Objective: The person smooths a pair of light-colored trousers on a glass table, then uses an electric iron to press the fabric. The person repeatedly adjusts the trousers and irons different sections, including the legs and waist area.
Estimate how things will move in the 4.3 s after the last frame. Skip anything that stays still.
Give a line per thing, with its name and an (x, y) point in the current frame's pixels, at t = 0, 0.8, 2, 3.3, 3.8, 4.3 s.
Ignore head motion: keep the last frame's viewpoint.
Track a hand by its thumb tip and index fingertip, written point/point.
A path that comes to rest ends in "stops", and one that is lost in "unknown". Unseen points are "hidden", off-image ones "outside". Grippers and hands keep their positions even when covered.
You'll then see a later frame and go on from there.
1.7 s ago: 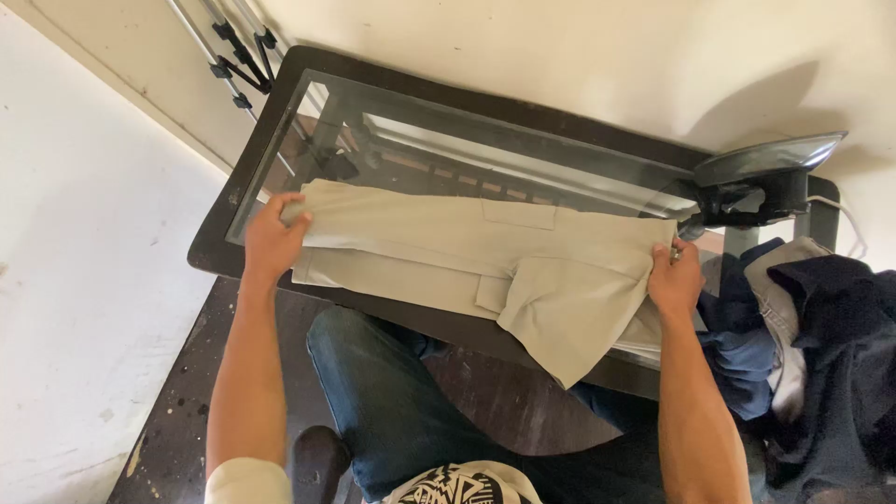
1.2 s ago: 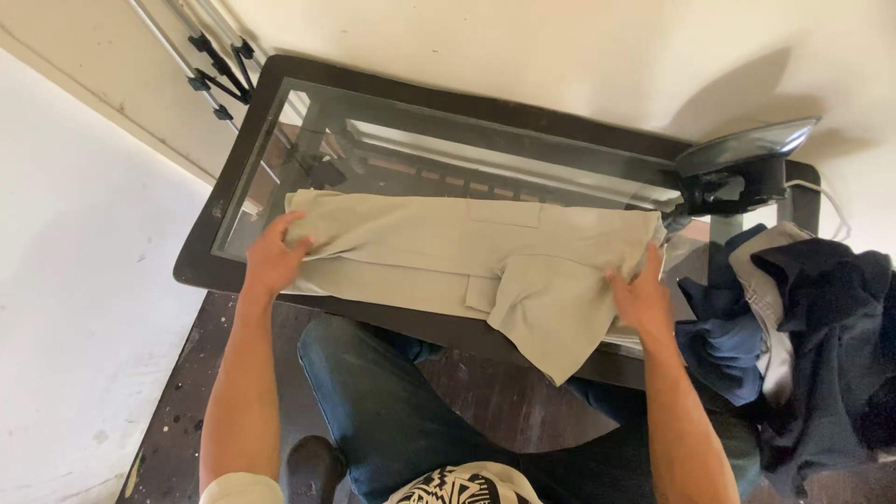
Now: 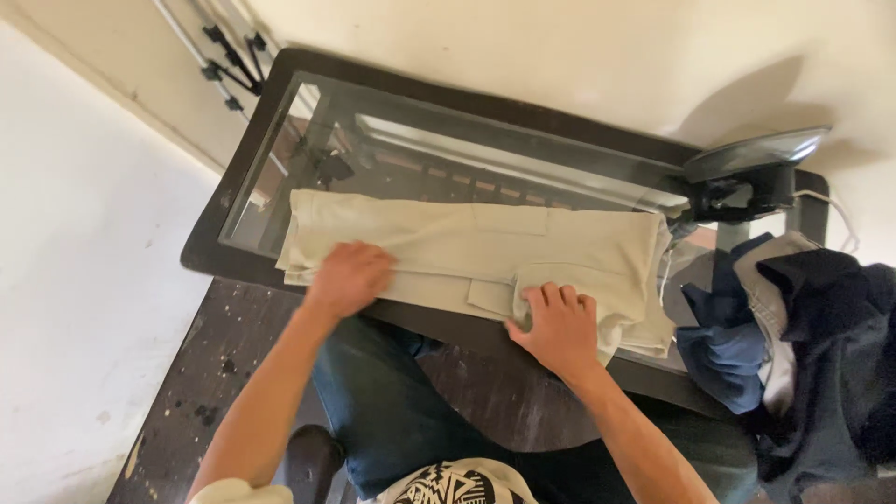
left hand: (390, 274)/(387, 269) (385, 279)/(375, 269) (354, 174)/(344, 172) (406, 190)/(400, 163) (376, 222)/(341, 196) (327, 254)/(324, 252)
right hand: (511, 318)/(529, 300) (539, 319)/(536, 315) (593, 242)/(608, 231) (551, 222)/(559, 193) (550, 227)/(583, 204) (474, 258)/(481, 235)

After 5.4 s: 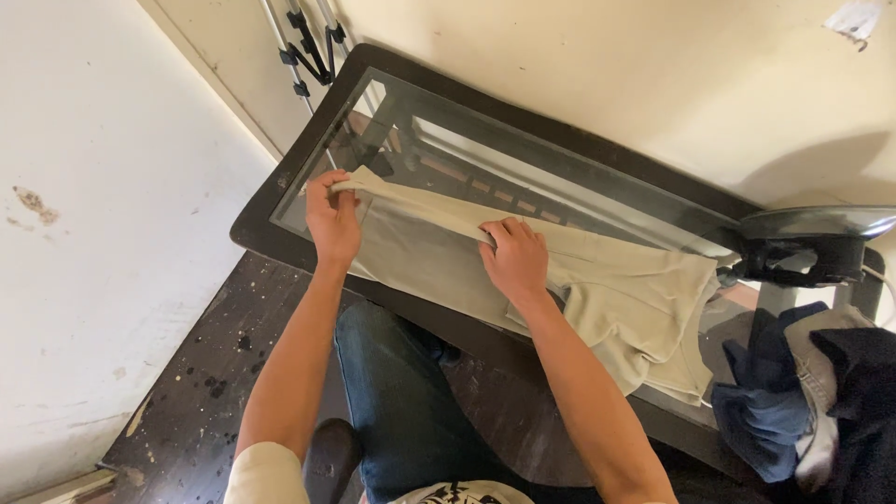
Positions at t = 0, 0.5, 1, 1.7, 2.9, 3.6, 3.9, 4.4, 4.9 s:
left hand: (343, 186)/(341, 179) (337, 168)/(337, 165) (333, 168)/(337, 158) (344, 237)/(340, 222) (423, 218)/(396, 187) (546, 339)/(544, 337) (587, 400)/(592, 366) (590, 366)/(582, 364) (548, 336)/(553, 334)
right hand: (486, 242)/(485, 230) (487, 239)/(487, 228) (484, 241)/(486, 232) (470, 301)/(468, 277) (646, 292)/(674, 271) (629, 395)/(631, 395) (649, 414)/(654, 418) (591, 391)/(603, 389) (649, 401)/(654, 393)

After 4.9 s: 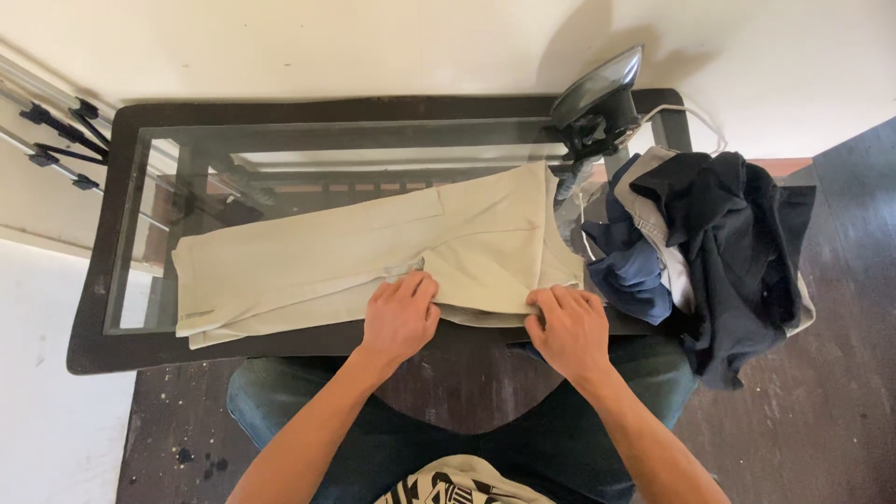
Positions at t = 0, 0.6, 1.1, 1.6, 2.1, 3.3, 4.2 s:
left hand: (425, 302)/(429, 299) (442, 320)/(434, 319) (366, 253)/(351, 224) (372, 262)/(346, 229) (372, 260)/(346, 229) (414, 277)/(414, 255) (415, 277)/(416, 268)
right hand: (535, 312)/(533, 303) (521, 334)/(521, 328) (459, 233)/(469, 201) (495, 227)/(529, 199) (541, 222)/(550, 228) (543, 225)/(549, 216) (543, 230)/(541, 223)

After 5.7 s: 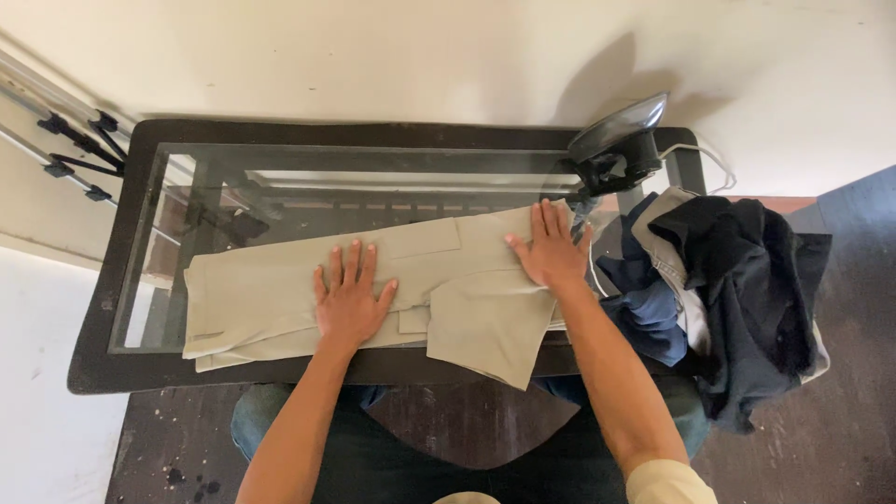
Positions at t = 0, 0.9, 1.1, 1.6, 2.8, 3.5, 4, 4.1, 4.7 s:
left hand: (395, 283)/(371, 249) (396, 284)/(372, 250) (395, 285)/(372, 249) (389, 284)/(377, 257) (452, 363)/(447, 342) (441, 350)/(441, 343) (446, 368)/(433, 363) (462, 342)/(456, 340) (522, 433)/(530, 370)
right hand: (511, 233)/(535, 208) (569, 200)/(577, 195) (498, 219)/(507, 199) (551, 235)/(562, 208) (514, 399)/(523, 381) (524, 389)/(527, 395) (524, 390)/(535, 391) (548, 352)/(554, 351) (526, 249)/(533, 221)

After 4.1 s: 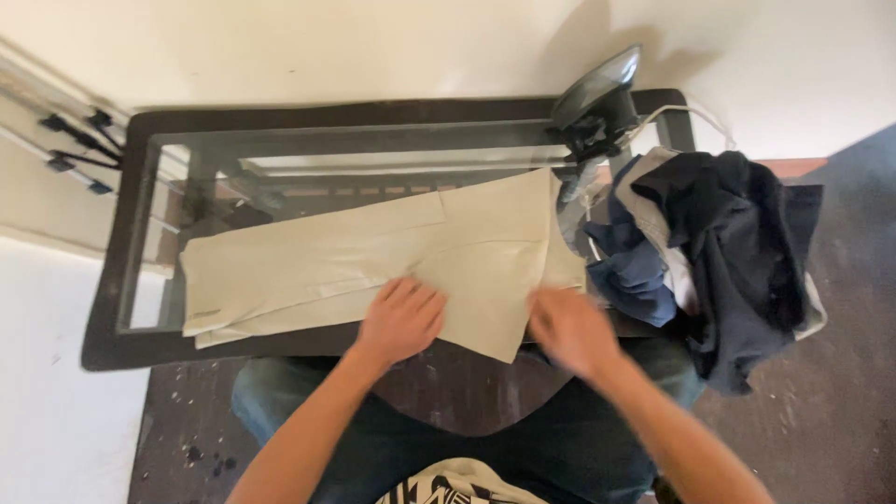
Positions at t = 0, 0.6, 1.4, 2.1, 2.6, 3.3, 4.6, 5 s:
left hand: (444, 308)/(438, 307) (508, 397)/(515, 335) (565, 354)/(576, 296) (442, 262)/(432, 223) (443, 263)/(433, 222) (436, 236)/(433, 213) (187, 234)/(174, 249) (177, 228)/(162, 240)
right hand: (531, 316)/(538, 315) (510, 218)/(517, 190) (543, 208)/(528, 188) (475, 239)/(493, 206) (448, 217)/(460, 184) (450, 208)/(468, 179) stops

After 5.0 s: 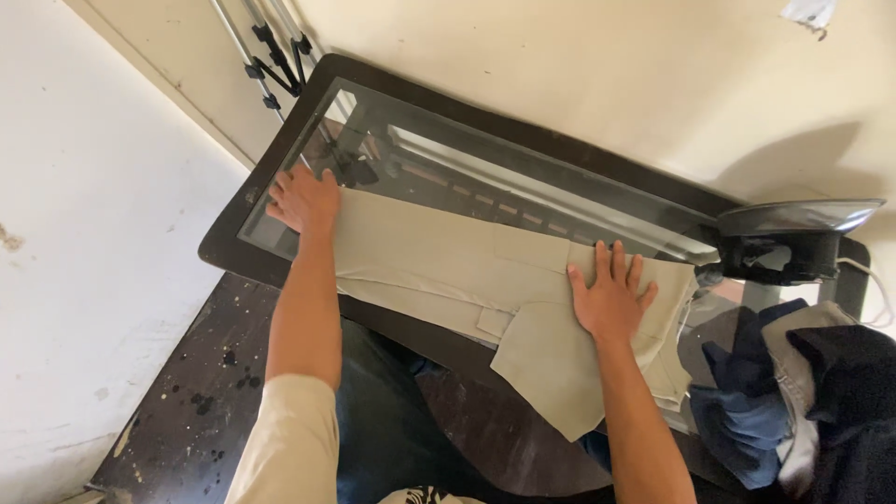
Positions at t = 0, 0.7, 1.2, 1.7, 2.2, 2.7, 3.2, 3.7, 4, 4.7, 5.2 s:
left hand: (327, 173)/(309, 177) (371, 207)/(337, 179) (460, 264)/(456, 226) (417, 227)/(408, 195) (437, 235)/(419, 203) (440, 234)/(420, 205) (434, 237)/(419, 207) (433, 237)/(424, 213) (429, 236)/(420, 212) (433, 236)/(422, 211) (378, 218)/(377, 194)
right hand: (572, 267)/(601, 247) (576, 271)/(603, 249) (576, 269)/(605, 248) (469, 248)/(485, 212) (478, 263)/(504, 229) (615, 283)/(646, 261) (556, 315)/(585, 285) (579, 287)/(617, 260) (535, 281)/(564, 252) (612, 292)/(629, 269) (632, 269)/(640, 265)

